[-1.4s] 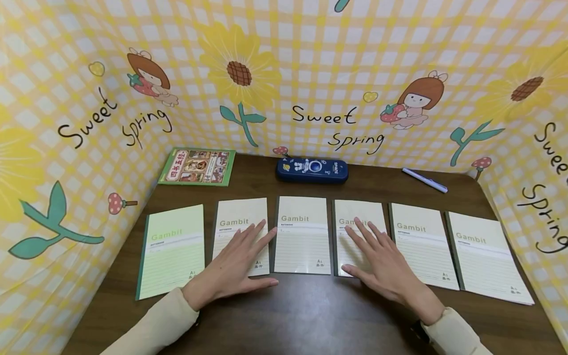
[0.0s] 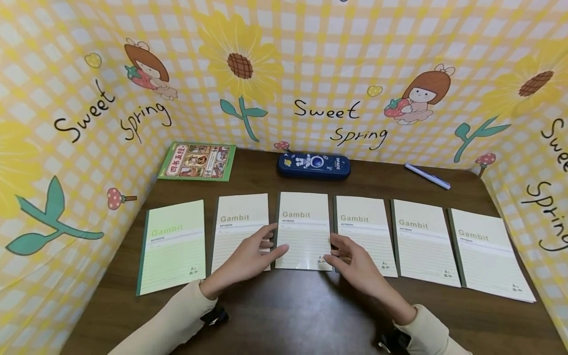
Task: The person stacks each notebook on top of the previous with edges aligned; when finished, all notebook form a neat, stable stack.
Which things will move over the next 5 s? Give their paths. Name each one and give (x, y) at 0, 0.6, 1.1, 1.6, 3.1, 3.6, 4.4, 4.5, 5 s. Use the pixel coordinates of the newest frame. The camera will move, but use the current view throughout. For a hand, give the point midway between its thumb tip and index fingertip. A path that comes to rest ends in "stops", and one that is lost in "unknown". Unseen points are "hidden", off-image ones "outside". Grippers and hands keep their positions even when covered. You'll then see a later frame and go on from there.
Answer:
cream Gambit notebook: (303, 231) (304, 231) (304, 230) (306, 229) (318, 220) (337, 221) (358, 229) (360, 229) (365, 232)
left hand: (274, 233) (263, 224) (263, 230) (267, 233) (277, 228) (297, 228) (321, 237) (323, 239) (326, 238)
right hand: (317, 243) (328, 237) (327, 235) (322, 239) (336, 231) (355, 231) (376, 240) (377, 240) (380, 243)

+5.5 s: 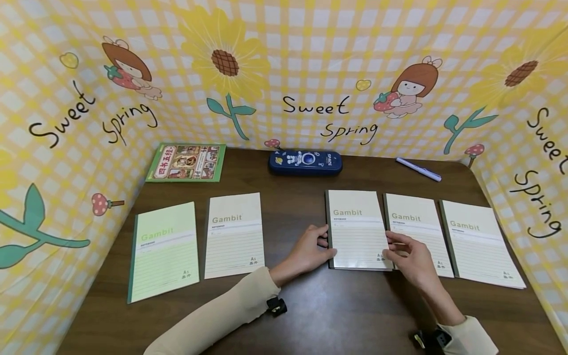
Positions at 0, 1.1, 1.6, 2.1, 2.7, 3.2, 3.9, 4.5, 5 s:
left hand: (322, 237) (327, 245) (327, 244) (326, 243) (327, 245) (327, 245) (327, 244) (332, 239) (359, 256)
right hand: (373, 241) (369, 253) (371, 252) (373, 252) (373, 254) (373, 255) (371, 255) (386, 244) (406, 249)

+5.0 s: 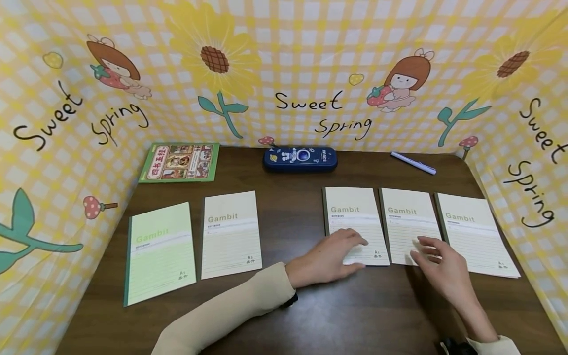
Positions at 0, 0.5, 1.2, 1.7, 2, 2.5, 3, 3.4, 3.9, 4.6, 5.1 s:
cream Gambit notebook: (411, 226) (411, 226) (412, 229) (415, 240) (415, 245) (418, 245) stops
left hand: (355, 252) (386, 272) (386, 281) (389, 298) (396, 303) (395, 281) (393, 280) (393, 276) (394, 270) (389, 263) (383, 262)
right hand: (402, 243) (413, 253) (413, 259) (417, 274) (419, 277) (441, 271) (447, 273) (443, 272) (443, 280) (440, 279) (436, 277)

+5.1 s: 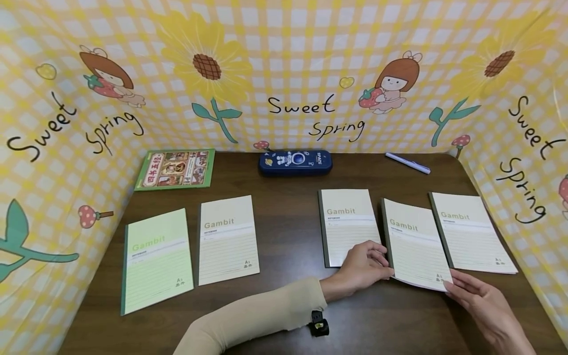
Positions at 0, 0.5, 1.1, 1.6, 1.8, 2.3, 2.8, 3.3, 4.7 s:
cream Gambit notebook: (415, 244) (401, 234) (377, 229) (362, 227) (357, 227) (353, 226) stops
left hand: (380, 262) (365, 256) (341, 252) (326, 252) (322, 252) (317, 252) (317, 250) (321, 244) (333, 246)
right hand: (433, 276) (418, 265) (394, 255) (379, 250) (375, 249) (370, 248) (369, 250) (368, 260) (388, 251)

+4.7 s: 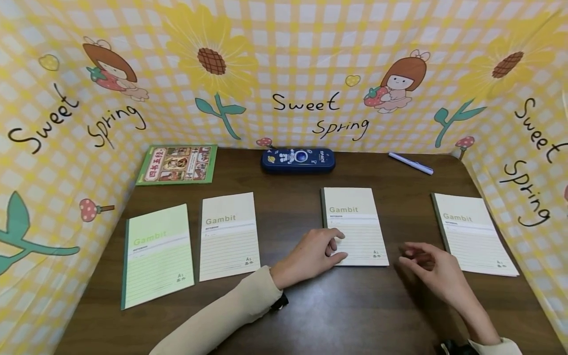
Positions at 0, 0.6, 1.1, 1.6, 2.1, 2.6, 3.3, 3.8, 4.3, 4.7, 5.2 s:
cream Gambit notebook: (473, 233) (473, 233) (473, 233) (473, 233) (471, 231) (470, 231) (452, 231) (441, 232) stops
left hand: (335, 245) (360, 247) (398, 256) (431, 274) (448, 282) (445, 281) (428, 282) (417, 283) (416, 283) (425, 274) (417, 252)
right hand: (390, 251) (432, 247) (464, 255) (475, 260) (474, 262) (472, 264) (454, 266) (439, 268) (440, 262) (455, 252) (468, 254)

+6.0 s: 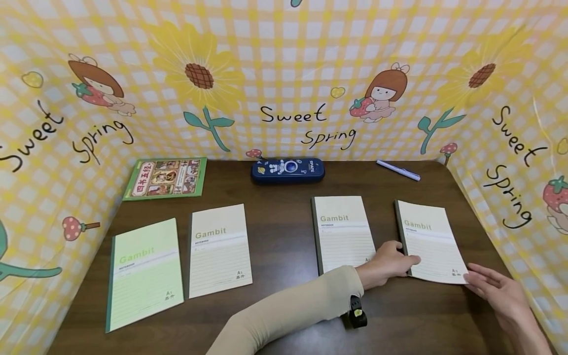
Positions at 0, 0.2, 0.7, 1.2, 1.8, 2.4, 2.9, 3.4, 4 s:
cream Gambit notebook: (430, 241) (431, 241) (431, 241) (420, 239) (399, 234) (377, 231) (363, 232) (354, 232) (348, 233)
left hand: (399, 251) (396, 252) (393, 251) (381, 250) (363, 248) (341, 250) (328, 252) (318, 250) (311, 250)
right hand: (449, 267) (451, 270) (449, 272) (440, 270) (418, 262) (396, 255) (382, 253) (374, 252) (368, 254)

